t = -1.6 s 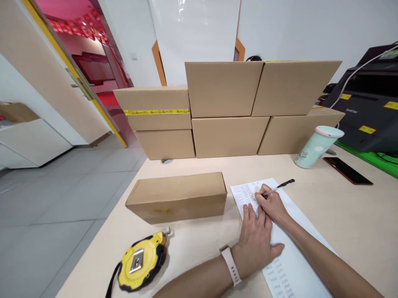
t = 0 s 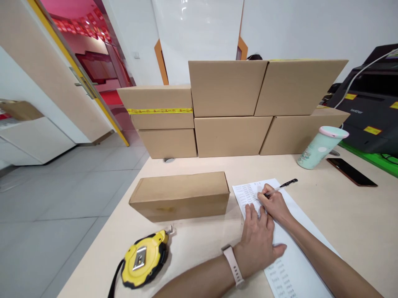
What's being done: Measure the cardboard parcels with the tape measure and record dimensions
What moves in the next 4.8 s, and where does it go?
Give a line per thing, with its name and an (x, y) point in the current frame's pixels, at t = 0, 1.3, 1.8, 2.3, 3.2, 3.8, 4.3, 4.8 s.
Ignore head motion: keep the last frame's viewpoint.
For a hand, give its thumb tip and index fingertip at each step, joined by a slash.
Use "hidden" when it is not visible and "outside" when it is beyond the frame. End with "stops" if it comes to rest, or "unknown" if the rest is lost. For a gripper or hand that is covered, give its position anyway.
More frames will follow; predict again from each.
yellow and black tape measure: (144, 259) (144, 259) (103, 291) outside (80, 282) (83, 278) (85, 276) (81, 283)
small cardboard parcel with shipping label: (182, 196) (182, 196) (180, 216) (185, 261) (180, 275) stops
black and clear pen: (280, 187) (261, 244) stops
left hand: (290, 249)/(269, 213) outside/(131, 249) outside/(109, 263) outside/(99, 276) (64, 289)/(88, 270) (63, 275)/(84, 271) (64, 276)/(81, 275) (57, 282)/(78, 280)

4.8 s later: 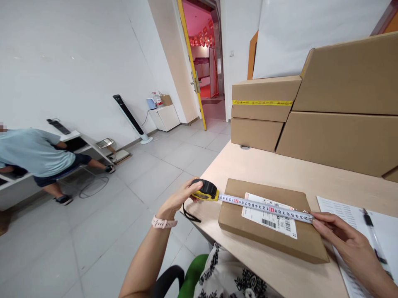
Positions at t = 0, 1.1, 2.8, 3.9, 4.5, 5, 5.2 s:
yellow and black tape measure: (205, 190) (205, 190) hidden (260, 252) (273, 274) (263, 269) (263, 270)
right hand: (314, 221)/(310, 217) (313, 222)/(309, 217) (278, 177)/(275, 178) (275, 180)/(270, 180) (270, 182)/(268, 184) stops

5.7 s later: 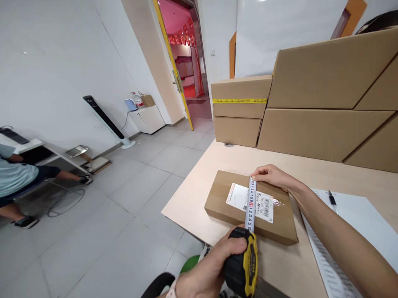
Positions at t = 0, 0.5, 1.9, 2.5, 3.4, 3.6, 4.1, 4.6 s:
yellow and black tape measure: (243, 262) (197, 249) (228, 216) (234, 218) (236, 223) stops
small cardboard parcel with shipping label: (250, 205) (250, 205) (256, 173) stops
left hand: (244, 240)/(251, 227) (187, 243)/(200, 213) (228, 190)/(249, 203) (237, 188)/(256, 208) (239, 193)/(253, 210) stops
right hand: (251, 178)/(252, 181) (295, 185)/(286, 177) (285, 182)/(283, 165) (296, 179)/(288, 160) (268, 152)/(255, 156) stops

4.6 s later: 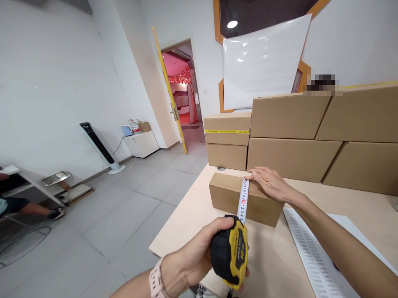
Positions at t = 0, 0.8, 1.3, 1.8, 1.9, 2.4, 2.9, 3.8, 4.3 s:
yellow and black tape measure: (230, 252) (229, 251) (216, 247) (235, 271) (231, 261) (218, 233) (212, 231) stops
black and clear pen: (323, 231) (323, 231) (323, 231) (323, 231) (323, 231) (335, 222) (346, 214) (347, 208) (344, 208)
left hand: (231, 218)/(246, 236) (230, 218)/(246, 236) (225, 281)/(234, 221) outside/(250, 241) (229, 284)/(244, 234) (219, 249)/(231, 217) (345, 295)/(332, 248) (342, 290)/(319, 244) (341, 289)/(320, 243)
right hand: (253, 174)/(244, 179) (253, 174)/(244, 179) (278, 180)/(270, 177) (270, 260)/(263, 255) (293, 237)/(293, 239) (330, 219)/(321, 218) (334, 204)/(313, 205) (315, 219)/(330, 231) (314, 219)/(328, 230)

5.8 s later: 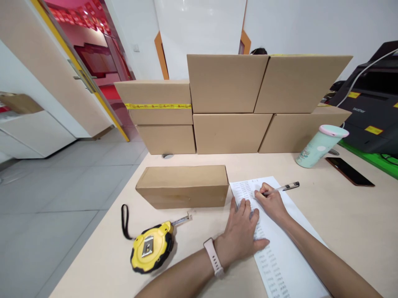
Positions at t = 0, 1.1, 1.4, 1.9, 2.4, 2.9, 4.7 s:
yellow and black tape measure: (152, 247) (152, 247) (152, 247) (152, 247) (152, 247) (152, 247) outside
black and clear pen: (279, 190) (279, 189) (279, 189) (280, 189) (286, 190) (263, 208) (258, 200)
left hand: (271, 244)/(257, 211) (271, 244)/(257, 212) (272, 245)/(257, 211) (272, 245)/(257, 211) (272, 245)/(257, 212) (263, 267)/(252, 230) outside
right hand: (256, 191)/(264, 196) (256, 191)/(265, 196) (257, 191)/(265, 196) (257, 191)/(265, 196) (259, 187)/(265, 193) (264, 192)/(256, 188) outside

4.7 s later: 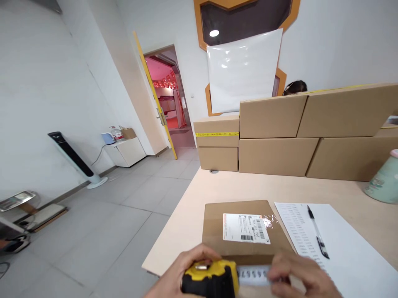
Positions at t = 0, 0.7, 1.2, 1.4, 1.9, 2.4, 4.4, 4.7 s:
yellow and black tape measure: (210, 280) (174, 220) (172, 222) (172, 222) (172, 224) (172, 225) outside outside
left hand: (213, 297)/(218, 261) (176, 213)/(179, 212) (173, 212)/(177, 214) (173, 212)/(177, 213) (171, 216)/(176, 215) (172, 216)/(176, 216) outside outside/(266, 292)
right hand: (275, 282)/(269, 278) (279, 220)/(275, 217) (281, 219)/(271, 216) (280, 222)/(271, 216) (280, 224)/(273, 220) (280, 224)/(273, 219) (258, 200)/(250, 195) (240, 202)/(233, 198)

